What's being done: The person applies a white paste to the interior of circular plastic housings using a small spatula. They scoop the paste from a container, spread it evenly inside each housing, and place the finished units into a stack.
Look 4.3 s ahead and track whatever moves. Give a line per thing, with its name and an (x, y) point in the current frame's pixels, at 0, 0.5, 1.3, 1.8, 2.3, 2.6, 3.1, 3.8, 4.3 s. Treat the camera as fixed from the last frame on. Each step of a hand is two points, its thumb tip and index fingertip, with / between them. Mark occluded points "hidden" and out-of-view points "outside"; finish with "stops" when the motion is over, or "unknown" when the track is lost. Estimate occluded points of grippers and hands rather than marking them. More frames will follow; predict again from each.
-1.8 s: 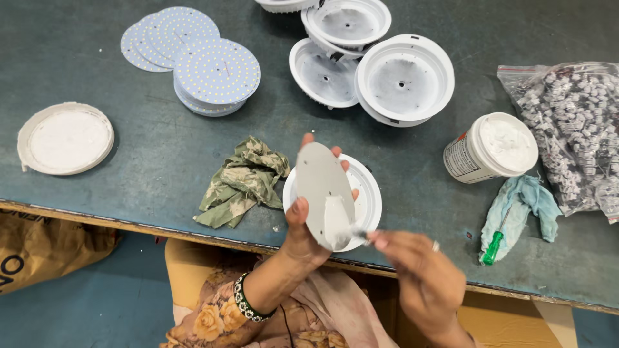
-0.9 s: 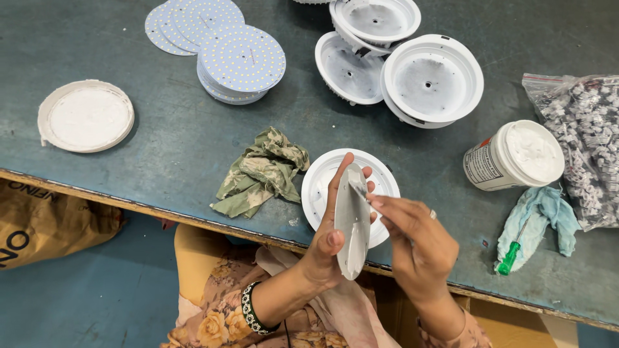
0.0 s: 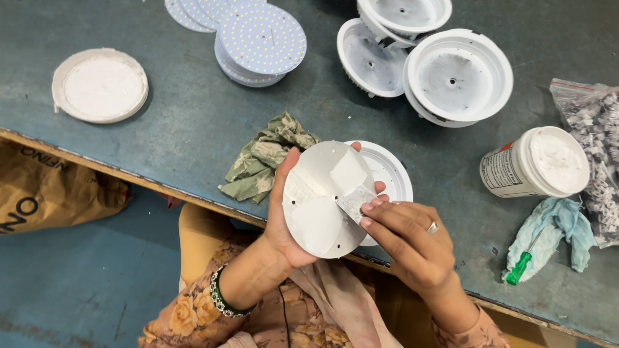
round LED board with metal back: (329, 199) (296, 174) (323, 198) (324, 197) (324, 194) (332, 190) (331, 183) (334, 183) (326, 178)
small metal spatula: (356, 205) (353, 231) (359, 194) (362, 213) (357, 216) (369, 212) (363, 220) (371, 198) (358, 205)
left hand: (289, 148)/(358, 147) (247, 132)/(311, 126) (292, 152)/(348, 145) (289, 161)/(341, 143) (290, 166)/(330, 138) (298, 163)/(335, 137) (298, 157)/(329, 128) (300, 159)/(336, 129) (290, 155)/(323, 123)
right hand: (373, 227)/(368, 215) (380, 249)/(370, 242) (383, 212)/(377, 202) (387, 221)/(381, 212) (374, 235)/(370, 222) (396, 222)/(387, 209) (387, 235)/(381, 225) (393, 213)/(388, 202) (384, 222)/(378, 209)

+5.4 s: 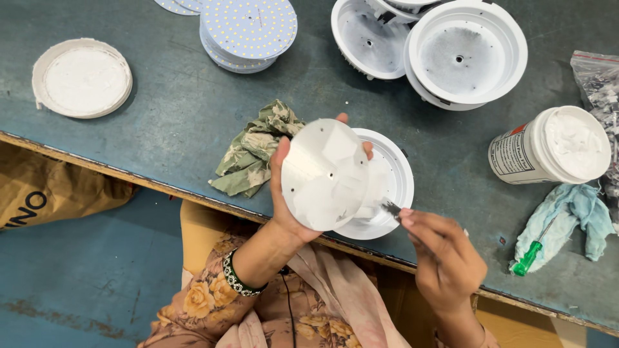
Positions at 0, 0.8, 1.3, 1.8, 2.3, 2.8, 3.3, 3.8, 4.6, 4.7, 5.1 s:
round LED board with metal back: (325, 175) (348, 202) (329, 206) (309, 186) (318, 192) (331, 193) (333, 196) (341, 196) (344, 207) (339, 206) (315, 209)
small metal spatula: (389, 208) (385, 191) (438, 199) outside (604, 132) outside outside outside (406, 172) (405, 176) (378, 182)
left hand: (279, 137)/(345, 118) (341, 253)/(353, 151) (312, 236)/(340, 143) (256, 163)/(326, 132) (270, 161)/(336, 140) (288, 158)/(350, 143) (290, 158)/(352, 147) (293, 153)/(372, 148) (295, 165)/(364, 154) (291, 167)/(358, 152) (286, 236)/(323, 143)
right hand: (410, 226)/(411, 220) (384, 195)/(382, 180) (447, 202)/(447, 189) outside outside/(611, 132) outside outside outside (419, 175)/(413, 161) (413, 181)/(412, 166) (386, 184)/(388, 168)

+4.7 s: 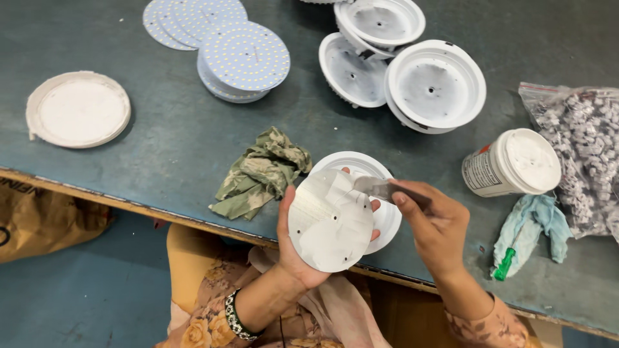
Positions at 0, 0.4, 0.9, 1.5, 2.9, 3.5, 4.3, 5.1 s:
round LED board with metal back: (331, 220) (309, 224) (309, 216) (292, 222) (283, 208) (278, 207) (264, 210) (268, 222)
small metal spatula: (389, 191) (366, 197) (351, 195) (311, 192) (277, 210) (276, 234) (305, 254) (322, 223)
left hand: (285, 186)/(346, 171) (291, 248)/(315, 163) (316, 259)/(306, 162) (271, 233)/(299, 159) (245, 207)/(294, 164) (240, 203)/(283, 164) (216, 199)/(276, 156) (222, 241)/(283, 150)
right hand: (397, 195)/(394, 182) (374, 199)/(374, 184) (353, 198)/(349, 183) (325, 210)/(323, 196) (299, 237)/(291, 218) (294, 254)/(284, 238) (333, 271)/(320, 256) (340, 235)/(332, 222)

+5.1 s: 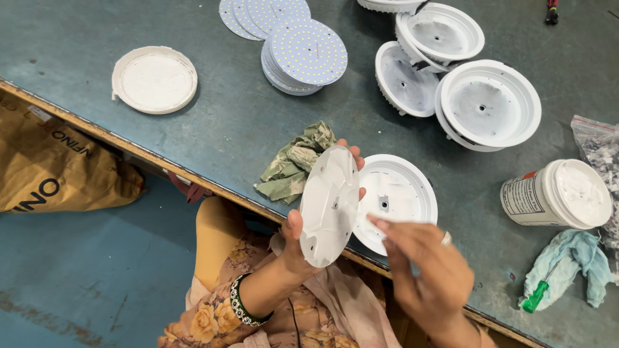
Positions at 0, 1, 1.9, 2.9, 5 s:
round LED board with metal back: (330, 206) (407, 206) (389, 207) (389, 207) (460, 5)
small metal spatula: (370, 218) (528, 241) (504, 254) (372, 189) hidden
white circular plastic housing: (388, 204) (388, 204) (388, 204) (388, 204) outside
olive green rag: (295, 162) (295, 162) (309, 168) (299, 162) hidden
left hand: (288, 214)/(339, 145) (416, 246)/(420, 173) (318, 175)/(321, 161) (297, 170)/(291, 143) (444, 19)/(446, 4)
right hand: (385, 234)/(383, 219) (533, 246)/(533, 237) (496, 235)/(494, 239) (371, 172)/(365, 171) unknown

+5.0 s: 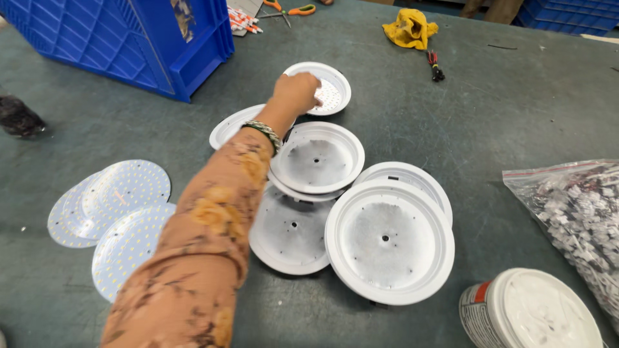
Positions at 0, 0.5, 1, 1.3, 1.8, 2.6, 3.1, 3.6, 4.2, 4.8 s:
white circular plastic housing: (240, 130) (271, 126) outside outside outside outside outside outside outside outside
left hand: (318, 105)/(315, 88) (254, 145)/(254, 136) outside outside outside outside outside outside outside outside

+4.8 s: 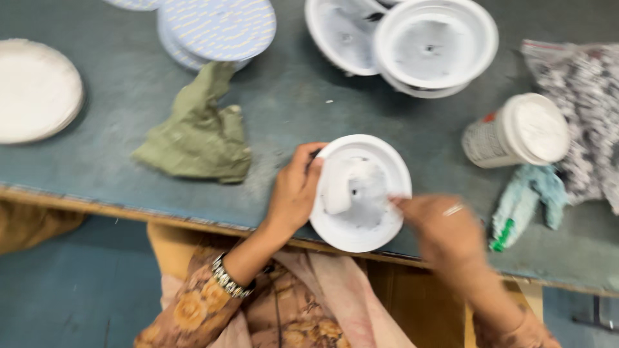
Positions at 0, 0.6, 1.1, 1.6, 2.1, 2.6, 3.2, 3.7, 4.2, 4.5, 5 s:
small metal spatula: (391, 200) (568, 115) (605, 104) outside (613, 127) (581, 148) (616, 115) outside (374, 168) (368, 160) (366, 172)
right hand: (417, 215)/(406, 202) (579, 115)/(577, 108) outside outside outside (606, 147)/(601, 146) outside outside (402, 175)/(396, 165) (390, 172)/(379, 161) (392, 183)/(377, 172)

